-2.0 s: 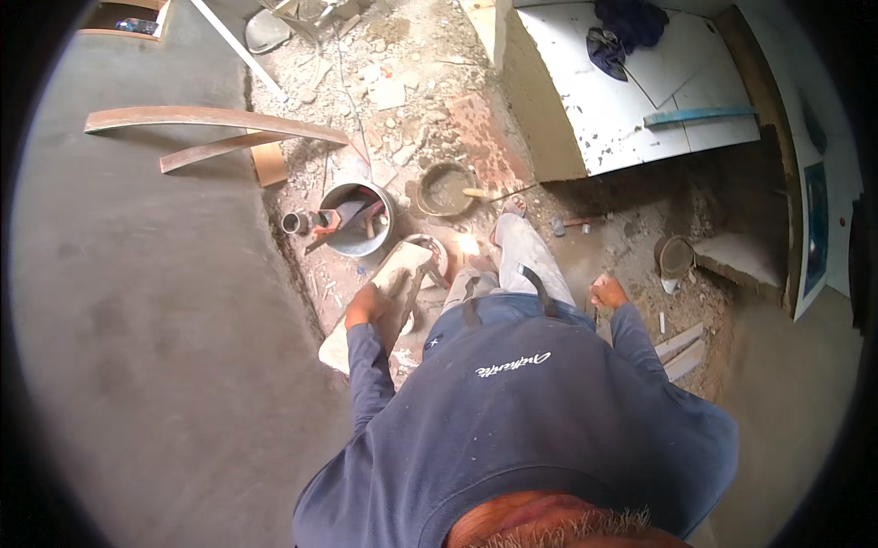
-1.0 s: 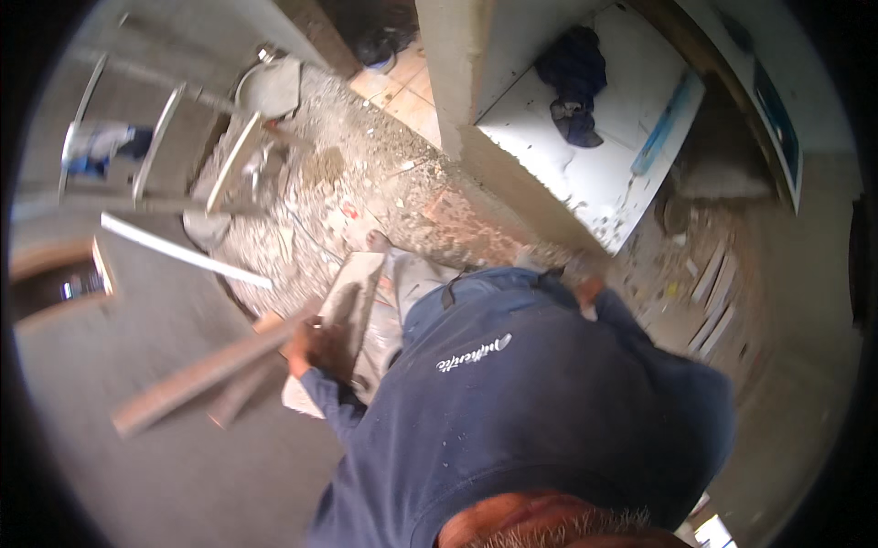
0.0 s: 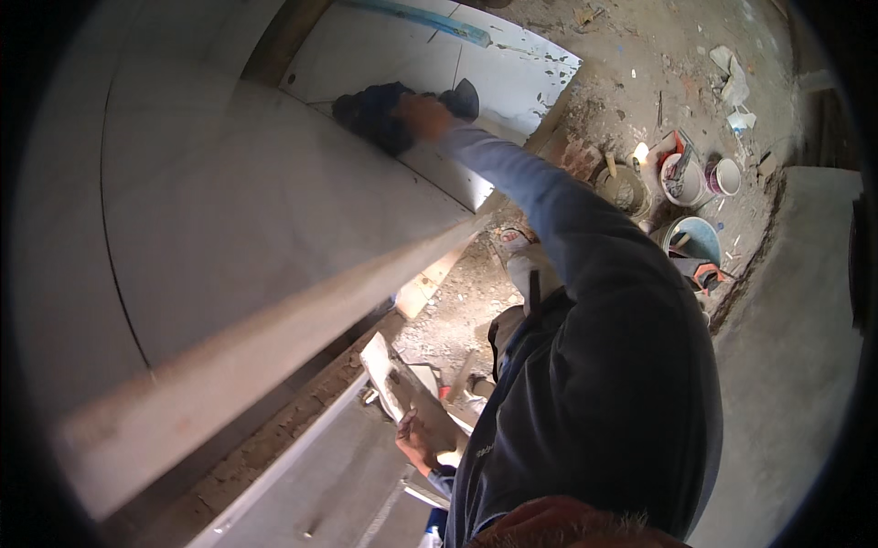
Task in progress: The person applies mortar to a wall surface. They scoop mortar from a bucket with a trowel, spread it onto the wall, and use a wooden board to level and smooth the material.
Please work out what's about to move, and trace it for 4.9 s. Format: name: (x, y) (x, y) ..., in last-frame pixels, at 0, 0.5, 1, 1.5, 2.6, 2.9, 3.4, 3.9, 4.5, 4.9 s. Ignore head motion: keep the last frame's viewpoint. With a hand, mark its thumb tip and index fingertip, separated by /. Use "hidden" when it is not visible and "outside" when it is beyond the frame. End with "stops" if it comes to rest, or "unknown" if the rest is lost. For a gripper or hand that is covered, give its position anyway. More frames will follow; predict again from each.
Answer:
blue cloth rag: (391, 112) (398, 108) (519, 87) (505, 89) (531, 65) (519, 111) (573, 100) (419, 150) (427, 134) (562, 233)
left hand: (414, 419)/(416, 413) (407, 412)/(409, 406) (405, 366)/(407, 360) (428, 344)/(429, 339) (423, 339)/(421, 331) (426, 342)/(424, 334) (432, 353)/(427, 343) (434, 368)/(428, 357) stops
right hand: (407, 121)/(394, 113) (391, 102)/(390, 95) (526, 7)/outside (523, 68)/(519, 57) (523, 44)/(534, 29) (495, 138)/(492, 121) (534, 77)/(533, 68) (422, 153)/(420, 140) (428, 132)/(424, 117) (538, 200)/(537, 189)

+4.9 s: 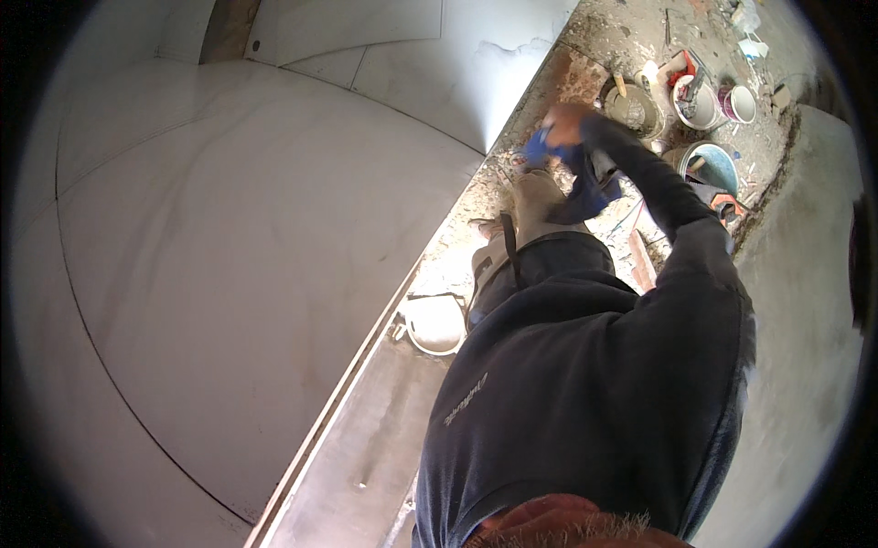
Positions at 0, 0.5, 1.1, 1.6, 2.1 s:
wooden plastering float: hidden (440, 321) (435, 308) (537, 237) (623, 223)
blue cloth rag: (576, 171) (457, 33) (430, 87) stops
left hand: (466, 324)/(453, 311) (443, 347)/(430, 333) (438, 319)/(428, 306) (534, 286)/(538, 273) (427, 212)/(373, 229)
right hand: (547, 138)/(543, 124) (437, 7)/outside (523, 211)/(527, 209) (539, 232)/(535, 231) (624, 232)/(636, 223)

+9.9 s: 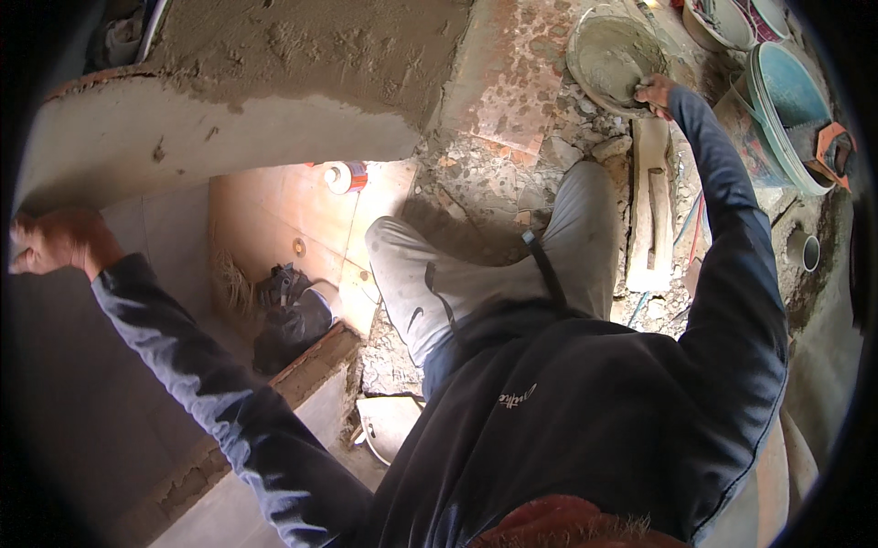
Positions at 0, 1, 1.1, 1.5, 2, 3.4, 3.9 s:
trowel with wooden handle: (637, 88) (522, 127) (527, 125) (487, 90) (407, 134) (559, 53) outside
right hand: (639, 94)/(646, 97) (498, 137)/(508, 126) (479, 133)/(501, 125) (475, 95)/(483, 94) (388, 131)/(393, 134) (561, 58)/(549, 55) outside

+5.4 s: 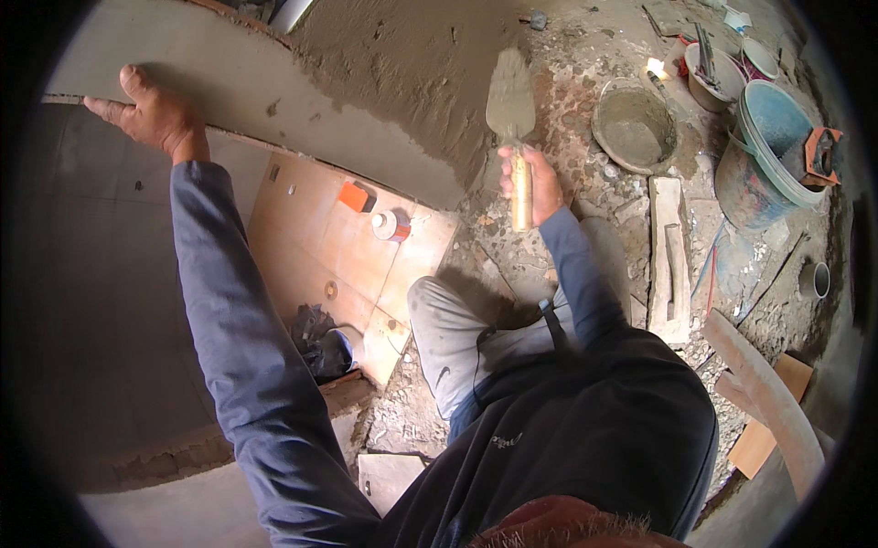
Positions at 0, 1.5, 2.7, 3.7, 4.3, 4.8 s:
trowel with wooden handle: (516, 142) (280, 147) (650, 150) (558, 144) (632, 135) (647, 154)
left hand: (130, 70)/(89, 108) (122, 74)/(91, 99) (118, 85)/(100, 90) (111, 90)/(71, 134) (112, 101)/(77, 132) unknown
right hand: (528, 147)/(506, 152) (265, 155)/(263, 161) (657, 152)/(661, 142) (550, 146)/(549, 146) (629, 144)/(639, 146) (647, 150)/(651, 160)

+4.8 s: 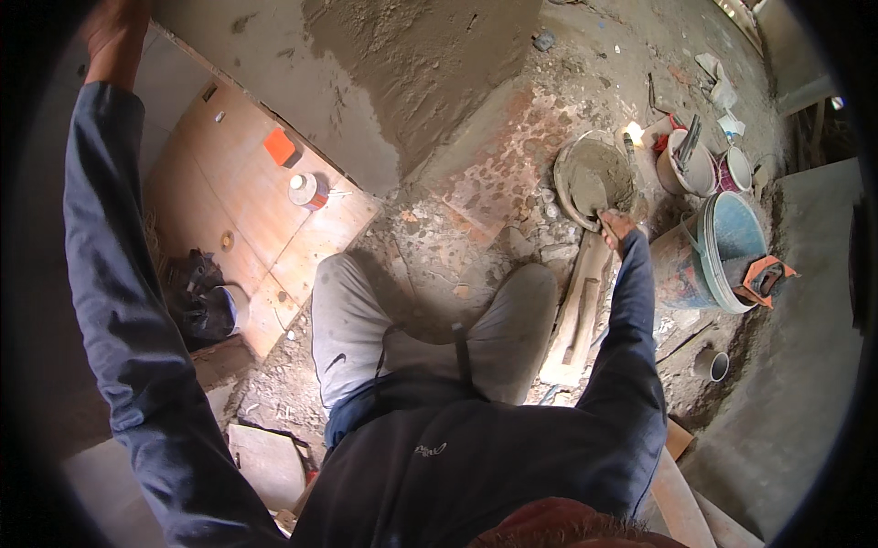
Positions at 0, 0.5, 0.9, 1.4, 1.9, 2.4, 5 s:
trowel with wooden handle: (598, 212) (529, 180) (581, 148) (534, 206) (582, 190) (556, 194) (436, 204)
right hand: (600, 210)/(599, 219) (539, 189)/(517, 188) (556, 139)/(564, 129) (507, 213)/(523, 202) (585, 203)/(589, 200) (564, 198)/(550, 197) (419, 208)/(424, 212)

